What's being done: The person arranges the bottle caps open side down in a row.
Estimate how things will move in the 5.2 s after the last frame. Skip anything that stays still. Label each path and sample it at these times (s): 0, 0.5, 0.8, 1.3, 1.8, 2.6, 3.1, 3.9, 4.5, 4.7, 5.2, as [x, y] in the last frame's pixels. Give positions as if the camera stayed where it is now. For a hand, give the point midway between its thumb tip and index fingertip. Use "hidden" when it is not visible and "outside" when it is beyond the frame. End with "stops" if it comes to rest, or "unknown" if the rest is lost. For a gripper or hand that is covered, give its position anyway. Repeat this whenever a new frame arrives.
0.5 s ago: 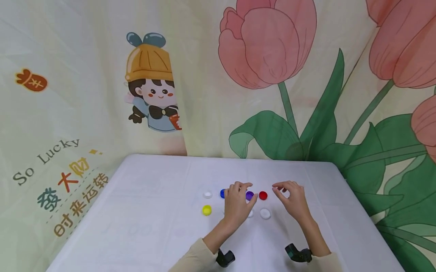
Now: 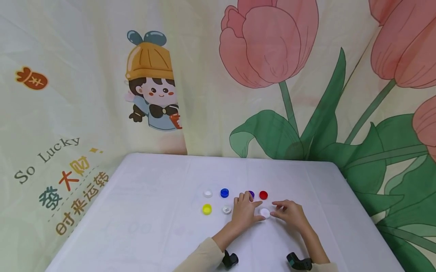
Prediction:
wide white bottle cap: [265, 213] [264, 212] [264, 211] [260, 191] [255, 186] stops
left hand: [252, 207] [251, 208] [251, 206] [246, 191] [242, 186] [239, 186] [236, 185] [236, 184] [239, 186] stops
right hand: [259, 206] [256, 210] [255, 208] [251, 191] [248, 186] [246, 185] [245, 186] [244, 184] [247, 186] stops

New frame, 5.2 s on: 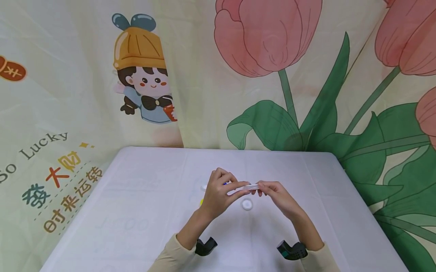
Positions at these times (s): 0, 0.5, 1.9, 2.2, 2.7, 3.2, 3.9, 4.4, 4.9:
wide white bottle cap: [251, 187] [253, 182] [264, 200] [265, 203] [263, 206] stops
wide white bottle cap: [247, 204] [247, 204] [247, 204] [247, 204] [247, 204] [247, 204] [247, 200] [246, 189] [246, 190]
left hand: [237, 186] [235, 183] [251, 199] [251, 202] [248, 198] [236, 197] [234, 198] [234, 190] [231, 187]
right hand: [243, 187] [243, 182] [255, 199] [255, 202] [255, 199] [245, 197] [239, 199] [238, 190] [238, 190]

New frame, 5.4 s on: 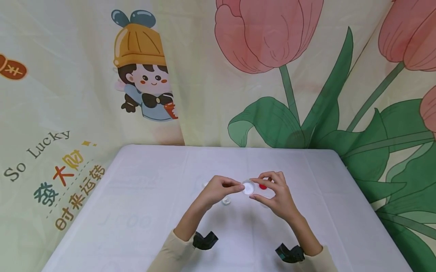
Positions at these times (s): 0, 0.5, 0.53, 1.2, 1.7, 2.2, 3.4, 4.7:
left hand: [232, 186] [232, 185] [232, 185] [232, 187] [233, 189] [234, 188] [236, 192] [215, 191]
right hand: [239, 188] [240, 186] [240, 186] [239, 191] [237, 189] [240, 187] [239, 192] [225, 193]

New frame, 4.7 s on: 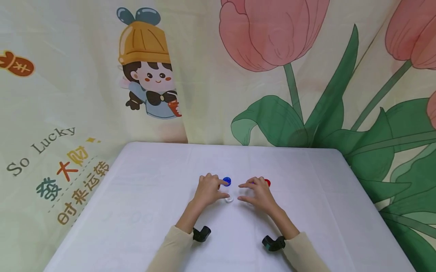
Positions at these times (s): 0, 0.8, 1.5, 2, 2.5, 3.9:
white bottle cap with printed code: [229, 199] [234, 188] [247, 182] [247, 183] [247, 183] [252, 182]
left hand: [218, 189] [221, 188] [232, 183] [231, 182] [232, 182] [237, 182]
right hand: [228, 191] [224, 188] [237, 183] [236, 184] [236, 184] [241, 181]

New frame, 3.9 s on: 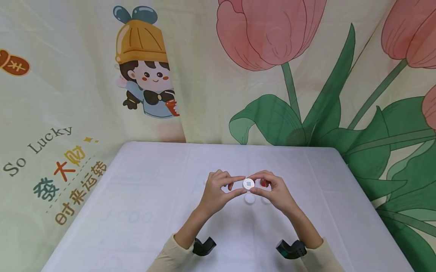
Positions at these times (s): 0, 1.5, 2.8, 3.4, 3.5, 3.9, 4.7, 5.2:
white bottle cap with printed code: [249, 184] [231, 196] hidden [230, 197] stops
yellow bottle cap: hidden hidden [209, 193] [220, 179] [223, 180] [229, 179] [232, 180] [234, 179]
left hand: [233, 184] [218, 195] [198, 192] [209, 179] [211, 180] [215, 176] [217, 180] [220, 179]
right hand: [237, 183] [220, 195] [201, 192] [212, 179] [215, 180] [221, 180] [224, 180] [228, 179]

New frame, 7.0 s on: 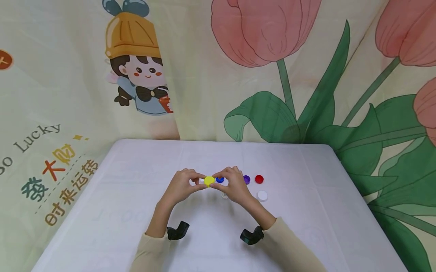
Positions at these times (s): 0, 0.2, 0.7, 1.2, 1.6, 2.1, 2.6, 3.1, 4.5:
yellow bottle cap: [209, 181] [206, 188] [205, 194] [207, 195] [207, 195] [207, 195] [207, 195] [207, 195] hidden
small white bottle cap: [203, 179] [203, 179] [203, 179] [203, 179] [203, 179] [204, 175] [215, 163] [232, 176] [238, 178]
left hand: [196, 182] [193, 188] [192, 195] [189, 186] [189, 173] [193, 175] [203, 165] [219, 177] [225, 181]
right hand: [200, 181] [197, 187] [197, 194] [202, 178] [199, 172] [197, 176] [207, 164] [224, 176] [232, 179]

